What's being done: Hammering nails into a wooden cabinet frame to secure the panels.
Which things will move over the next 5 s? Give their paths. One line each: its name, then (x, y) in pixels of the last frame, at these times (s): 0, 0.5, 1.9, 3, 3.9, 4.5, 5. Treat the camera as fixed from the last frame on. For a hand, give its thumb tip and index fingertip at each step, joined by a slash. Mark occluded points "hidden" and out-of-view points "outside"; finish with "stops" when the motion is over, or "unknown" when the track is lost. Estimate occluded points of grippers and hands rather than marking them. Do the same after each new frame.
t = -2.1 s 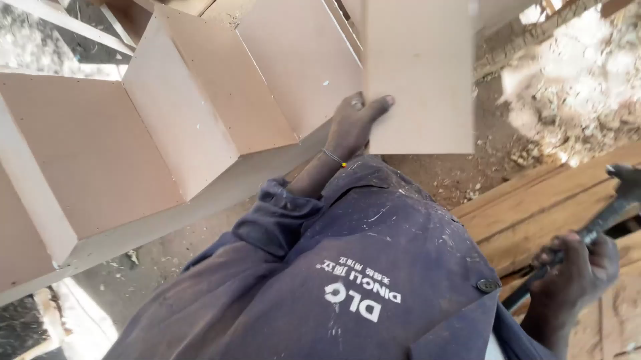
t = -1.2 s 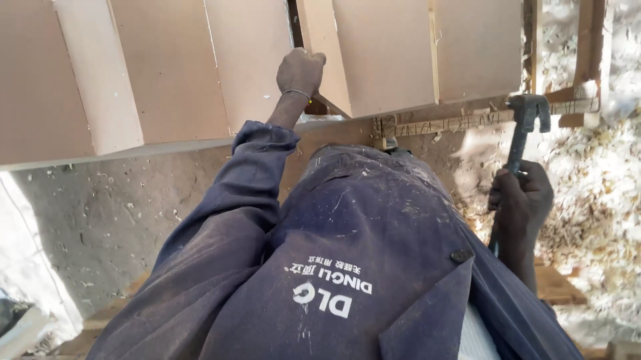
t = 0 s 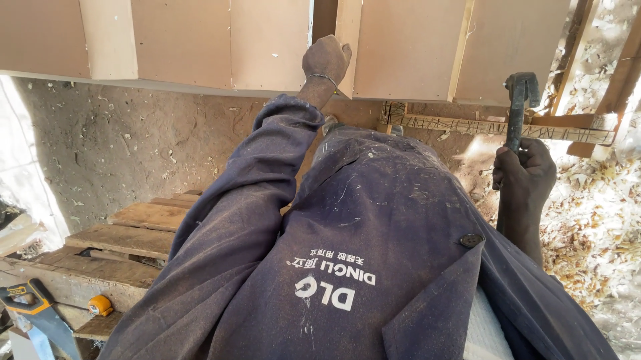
metal claw hammer: (516, 122) (503, 120) (409, 113) (382, 118) (409, 118) (389, 39) (381, 6)
handful of small nails: hidden hidden (295, 71) (285, 118) (287, 101) hidden hidden
left hand: (344, 45)/(336, 57) (344, 33)/(328, 47) (286, 71)/(289, 58) (274, 101)/(284, 89) (277, 82)/(285, 76) outside outside
right hand: (503, 150)/(505, 151) (494, 147)/(496, 148) (411, 118)/(407, 112) (378, 118)/(374, 120) (405, 123)/(403, 118) (386, 53)/(389, 57) (377, 19)/(377, 23)

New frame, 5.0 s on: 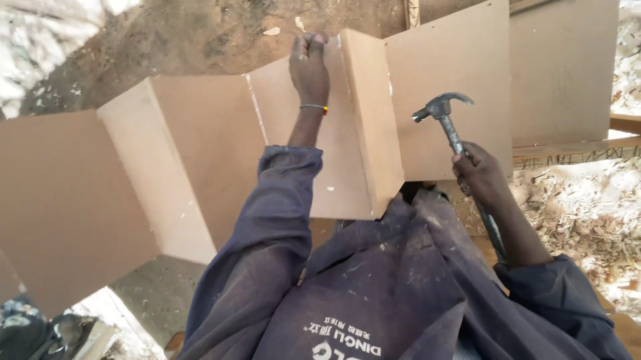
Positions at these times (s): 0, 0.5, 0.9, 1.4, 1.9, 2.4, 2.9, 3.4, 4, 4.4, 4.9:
metal claw hammer: (454, 142) (446, 61) (418, 18) (400, 12) (402, 48) (402, 45) (417, 84) (422, 204) (419, 222) (419, 232) (418, 234)
left hand: (318, 39)/(324, 42) outside outside/(335, 1) outside/(335, 2) outside/(333, 2) outside outside/(337, 2) stops
right hand: (454, 157)/(454, 159) (445, 67)/(438, 50) (416, 19)/(411, 7) (399, 13)/(397, 9) (397, 55)/(401, 49) (398, 52)/(405, 44) (417, 87)/(415, 83) (439, 208)/(431, 221) (431, 234)/(429, 236) (433, 252)/(428, 242) (436, 255)/(430, 245)

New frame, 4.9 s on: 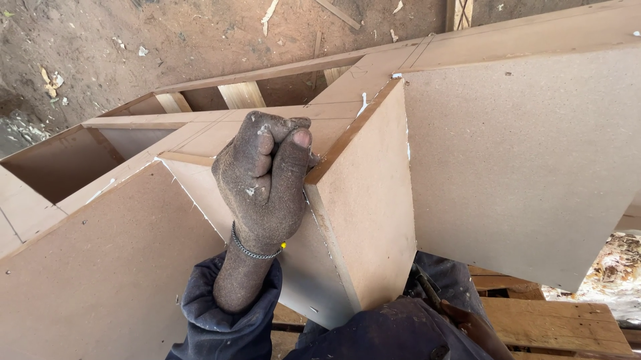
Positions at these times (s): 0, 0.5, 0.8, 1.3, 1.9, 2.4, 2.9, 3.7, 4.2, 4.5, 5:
metal claw hammer: (428, 288) (427, 288) (446, 293) (538, 223) (477, 186) (465, 181) (527, 205) (531, 185) (459, 164) (451, 158) (480, 164)
handful of small nails: hidden hidden hidden hidden hidden hidden hidden hidden hidden (362, 190) (383, 262)
left hand: (298, 129)/(305, 142) (300, 132)/(305, 148) (297, 130)/(274, 138) (419, 86)/(417, 84) (412, 96)/(408, 98) (409, 100)/(411, 104) (404, 86)/(403, 84) (384, 108)/(388, 84) unknown
right hand: (447, 324)/(440, 303) (441, 326)/(439, 302) (451, 313)/(438, 315) (512, 274)/(493, 273) (471, 228)/(450, 233) (461, 215)/(441, 223) (521, 223)/(493, 221) (503, 201)/(484, 207) (455, 196)/(449, 213) (456, 191)/(452, 208) (479, 195)/(464, 211)

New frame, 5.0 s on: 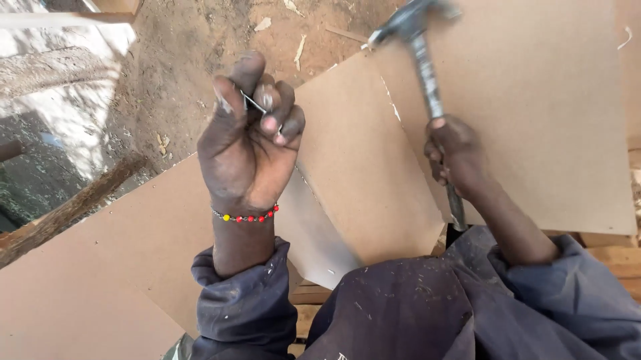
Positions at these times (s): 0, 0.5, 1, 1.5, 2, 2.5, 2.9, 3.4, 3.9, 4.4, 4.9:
metal claw hammer: (429, 88) (418, 99) (441, 117) (433, 108) (437, 89) (426, 91) (427, 97) (446, 110) (434, 138) (452, 157) (525, 235)
handful of small nails: (254, 104) (262, 121) (238, 85) (224, 64) (229, 59) (233, 54) (237, 49) hidden hidden hidden hidden
left hand: (225, 89)/(254, 60) (246, 113)/(256, 114) (225, 57)/(256, 61) (239, 61)/(234, 64) (243, 67)/(228, 53) (239, 57)/(234, 47) (241, 57)/(236, 32) (284, 78)/(287, 62) (297, 86)/(295, 74) (298, 104)/(306, 73) (384, 168)/(351, 172)
right hand: (435, 116)/(432, 139) (426, 128)/(427, 145) (445, 147)/(442, 169) (436, 136)/(442, 159) (433, 125)/(431, 146) (426, 125)/(427, 145) (431, 125)/(434, 152) (446, 144)/(445, 168) (442, 182)/(438, 202) (456, 203)/(449, 220) (518, 267)/(506, 283)

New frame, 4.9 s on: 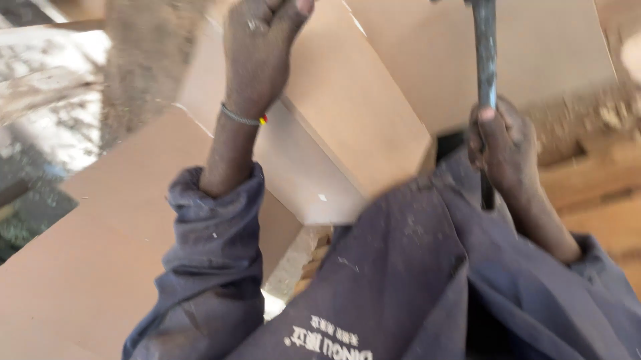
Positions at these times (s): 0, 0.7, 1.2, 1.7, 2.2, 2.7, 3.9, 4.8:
metal claw hammer: (486, 70) (558, 274) (601, 340) (539, 261) (445, 216) (423, 218) (455, 227) (348, 12)
right hand: (484, 104)/(480, 134) (555, 289)/(538, 298) (590, 347)/(568, 349) (533, 265)/(522, 270) (448, 219)/(448, 207) (431, 223)/(421, 218) (458, 217)/(452, 216) (342, 31)/outside

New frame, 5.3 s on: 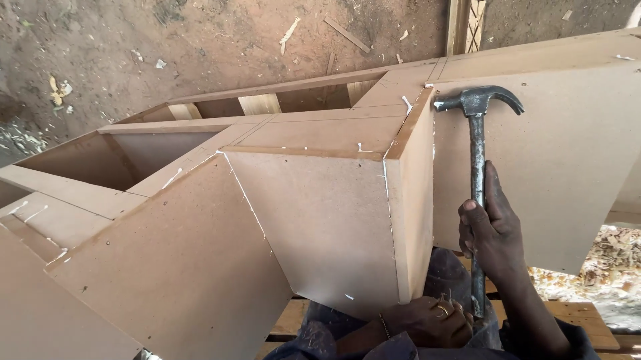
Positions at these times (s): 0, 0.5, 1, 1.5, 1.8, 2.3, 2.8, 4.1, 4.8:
metal claw hammer: (478, 165) (478, 167) (528, 182) (524, 196) (509, 194) (510, 200) (492, 208) (588, 221) (529, 196)
handful of small nails: hidden hidden hidden hidden hidden hidden hidden (359, 126) (441, 146)
left hand: (470, 315)/(461, 319) (468, 335)/(472, 325) (478, 131)/(469, 125) (436, 139)/(433, 146) (432, 139)/(431, 146) (428, 142)/(428, 150) (425, 145)/(430, 152) (361, 129)/(354, 71) (445, 119)/(437, 129)
right hand: (470, 201)/(494, 164) (472, 203)/(491, 165) (519, 228)/(539, 188) (515, 245)/(532, 202) (494, 251)/(522, 208) (489, 261)/(527, 223) (489, 269)/(511, 222) (518, 264)/(546, 238) (485, 253)/(521, 214)

